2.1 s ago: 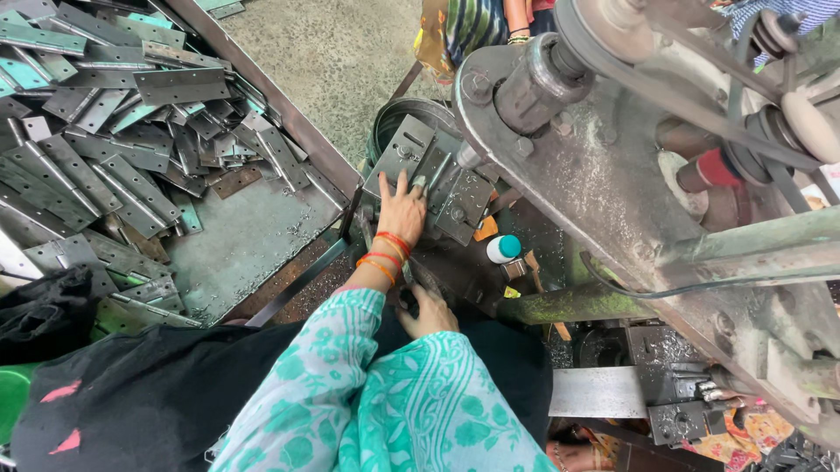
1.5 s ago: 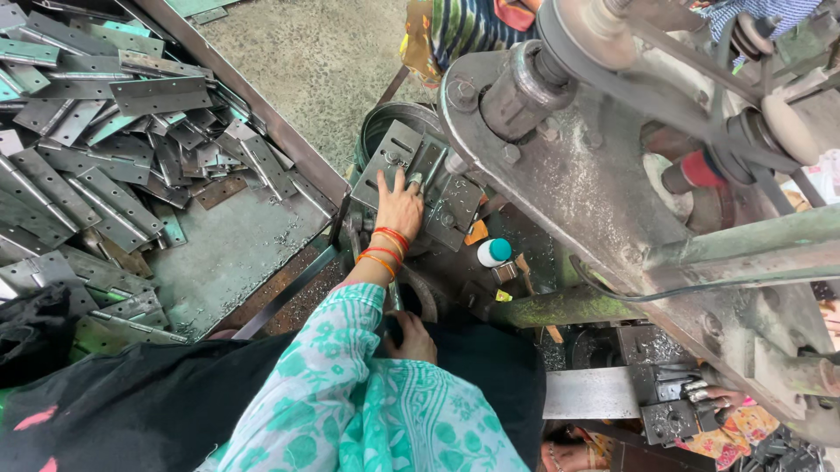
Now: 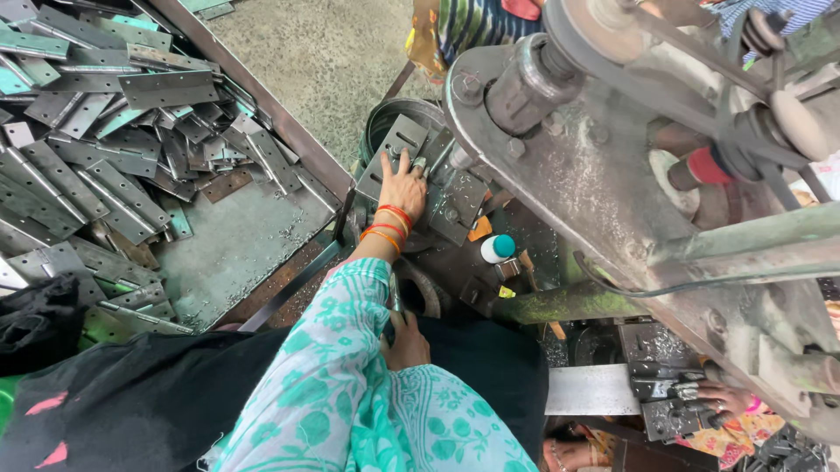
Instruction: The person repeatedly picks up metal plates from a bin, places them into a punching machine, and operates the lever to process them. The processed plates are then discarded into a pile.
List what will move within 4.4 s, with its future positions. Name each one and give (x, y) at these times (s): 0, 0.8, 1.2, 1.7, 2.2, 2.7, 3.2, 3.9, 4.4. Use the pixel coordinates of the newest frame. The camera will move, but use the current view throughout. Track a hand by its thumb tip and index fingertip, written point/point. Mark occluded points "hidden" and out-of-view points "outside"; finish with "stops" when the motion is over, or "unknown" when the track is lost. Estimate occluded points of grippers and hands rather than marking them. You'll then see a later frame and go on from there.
metal lever with black grip: (394, 299) (402, 288) (405, 280) (405, 280) (405, 280) (397, 299) (393, 298) (398, 297) (401, 282)
steel hinge plate: (436, 160) (411, 205) (398, 230) (439, 211) (408, 203) (422, 194) (421, 179) (436, 168) (434, 165)
left hand: (422, 186)/(423, 170) (385, 243)/(389, 225) (387, 248)/(392, 226) (391, 205)/(390, 177) (388, 234)/(396, 215) (395, 225)/(404, 211) (406, 208)/(408, 194) (420, 197)/(424, 181) (417, 201)/(414, 190)
right hand: (381, 337)/(392, 309) (388, 312)/(396, 291) (415, 282)/(426, 264) (470, 238)/(479, 235) (402, 273)/(408, 253) (382, 340)/(389, 314) (380, 337)/(386, 313) (385, 338)/(390, 311) (395, 315)/(402, 293)

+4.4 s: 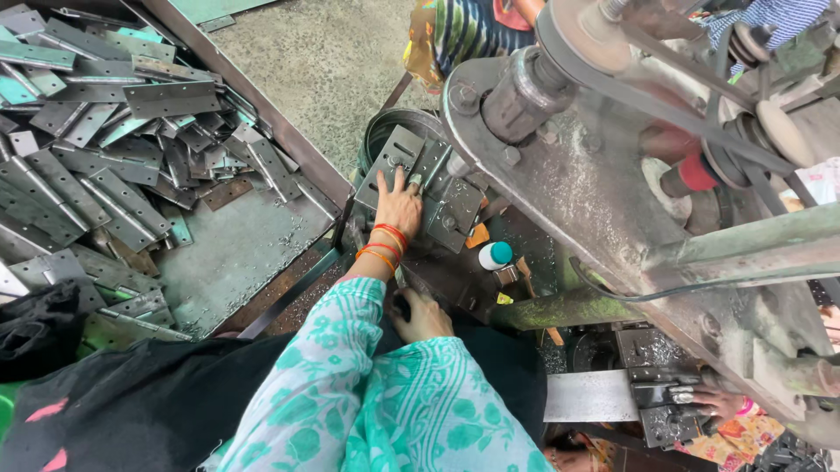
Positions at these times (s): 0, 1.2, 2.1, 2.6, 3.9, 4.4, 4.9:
metal lever with black grip: (400, 285) (398, 302) (390, 281) (389, 279) (404, 277) (400, 278) (395, 298)
steel hinge plate: hidden hidden hidden hidden (404, 205) (416, 198) (420, 192)
left hand: (417, 205)/(414, 195) (396, 200)/(400, 177) (45, 213)/outside (103, 222)/(78, 210) (380, 230)/(385, 201) (388, 240)/(407, 220) (397, 231)/(403, 214)
right hand: (394, 318)/(401, 296) (385, 338)/(391, 311) (395, 308)/(399, 292) (392, 309)/(395, 292) (389, 313)/(394, 292) (386, 318)/(397, 289) (379, 339)/(387, 311)

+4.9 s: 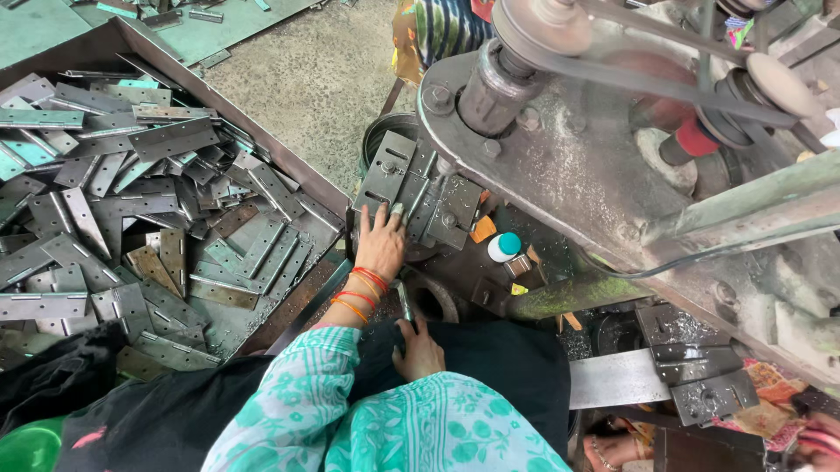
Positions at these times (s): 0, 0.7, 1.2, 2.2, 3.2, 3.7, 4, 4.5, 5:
steel hinge plate: (417, 199) (419, 189) (425, 181) (429, 171) (387, 248) (430, 234) (401, 222) (416, 205) (414, 198)
left hand: (399, 241)/(403, 223) (406, 220)/(406, 208) (416, 212)/(415, 200) (418, 198)/(418, 182) (373, 270)/(376, 248) (363, 224)/(365, 198) (388, 260)/(390, 237) (396, 235)/(400, 223) (403, 227)/(403, 213)
right hand: (395, 349)/(400, 320) (395, 348)/(399, 320) (392, 351)/(397, 325) (398, 346)/(402, 320) (415, 296)/(425, 274) (448, 249)/(456, 241) (402, 266)/(399, 244) (390, 350)/(395, 321) (397, 333)/(402, 308)

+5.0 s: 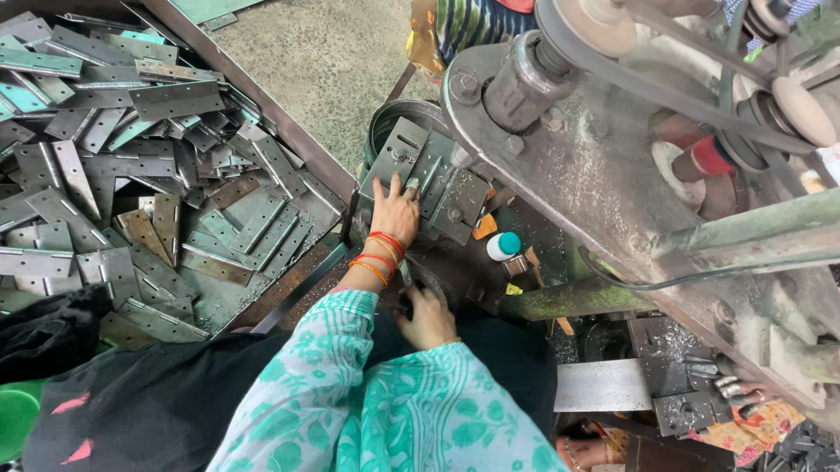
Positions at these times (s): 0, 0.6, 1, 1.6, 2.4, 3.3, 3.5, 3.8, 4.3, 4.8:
metal lever with black grip: (407, 281) (406, 277) (405, 286) (400, 295) (400, 271) (409, 263) (417, 264) (416, 263) (430, 265) (425, 285)
steel hinge plate: (427, 182) (435, 168) (439, 160) (440, 154) hidden hidden hidden hidden hidden hidden
steel hinge plate: (260, 223) (260, 223) (260, 223) (260, 223) (262, 222) (267, 189) (332, 179) (417, 189) (444, 187) (447, 184)
left hand: (412, 211)/(413, 197) (421, 199)/(422, 185) (420, 201)/(423, 185) (425, 187)/(426, 171) (259, 233)/(252, 211) (254, 199)/(227, 175) (315, 192)/(293, 160) (392, 199)/(384, 176) (420, 221)/(428, 198) (423, 215)/(431, 195)
right hand: (397, 317)/(404, 293) (398, 306)/(406, 284) (391, 329)/(396, 305) (388, 330)/(394, 308) (397, 303)/(401, 282) (400, 302)/(404, 279) (403, 306)/(410, 282) (404, 310)/(409, 280) (412, 309)/(425, 284) (409, 330)/(418, 301)

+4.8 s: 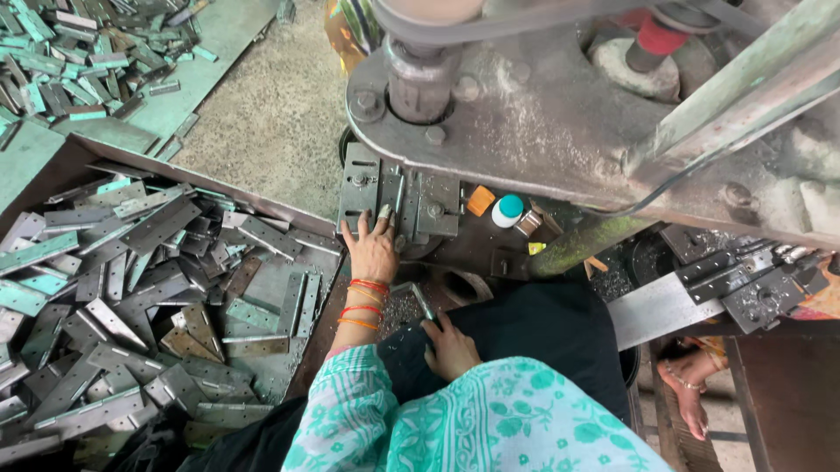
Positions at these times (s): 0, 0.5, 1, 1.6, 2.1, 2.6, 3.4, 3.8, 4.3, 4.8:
metal lever with black grip: (424, 304) (414, 312) (401, 294) (404, 303) (406, 308) (404, 313) (400, 308) stops
steel hinge plate: (396, 206) (388, 204) (385, 197) (383, 192) (379, 182) (381, 182) (377, 241) (363, 274) (401, 242) (371, 236)
left hand: (391, 242)/(391, 220) (384, 232)/(382, 216) (382, 226)/(384, 208) (382, 227)/(383, 205) (383, 210)/(381, 197) (382, 210)/(380, 200) (376, 274)/(372, 254) (371, 288)/(368, 273) (360, 248)/(358, 227) (374, 271)/(373, 247)
right hand: (427, 352)/(424, 322) (419, 361)/(416, 331) (411, 340)/(409, 308) (413, 346)/(410, 319) (413, 360)/(409, 333) (410, 357)/(409, 335) (407, 352)/(409, 323) (403, 319)/(408, 293) (438, 239)/(445, 227) (398, 300)/(396, 271)

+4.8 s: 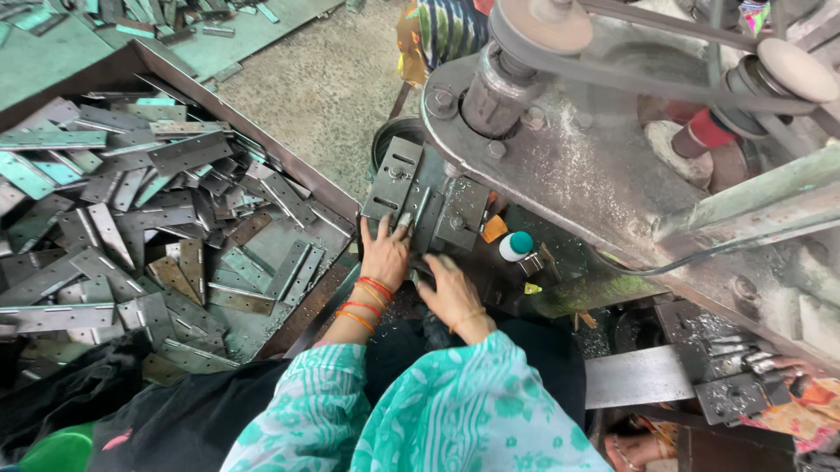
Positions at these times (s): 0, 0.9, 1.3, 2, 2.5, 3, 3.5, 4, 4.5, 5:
metal lever with black grip: (417, 281) (419, 290) (418, 304) (419, 305) (418, 308) (415, 289) stops
steel hinge plate: (419, 215) (426, 196) (428, 193) (433, 184) (438, 172) hidden hidden hidden hidden hidden
steel hinge plate: (290, 269) (290, 269) (290, 269) (290, 269) (290, 269) (290, 269) (299, 266) (325, 225) (422, 201) (426, 204)
left hand: (404, 250)/(409, 228) (414, 225)/(416, 206) (415, 223)/(417, 207) (423, 221)/(423, 204) (428, 204)/(427, 189) (350, 251)/(343, 226) (289, 279)/(279, 257) (319, 237)/(299, 212) (420, 234)/(414, 216) (413, 245)/(416, 226)
right hand: (421, 283)/(427, 256) (414, 333)/(420, 304) (411, 349)/(414, 317) (411, 348)/(415, 319) (409, 352)/(413, 326) (415, 324)/(419, 301) (411, 323)/(414, 302) (409, 328)/(413, 304) (410, 327)/(415, 304) (411, 335)/(416, 311)

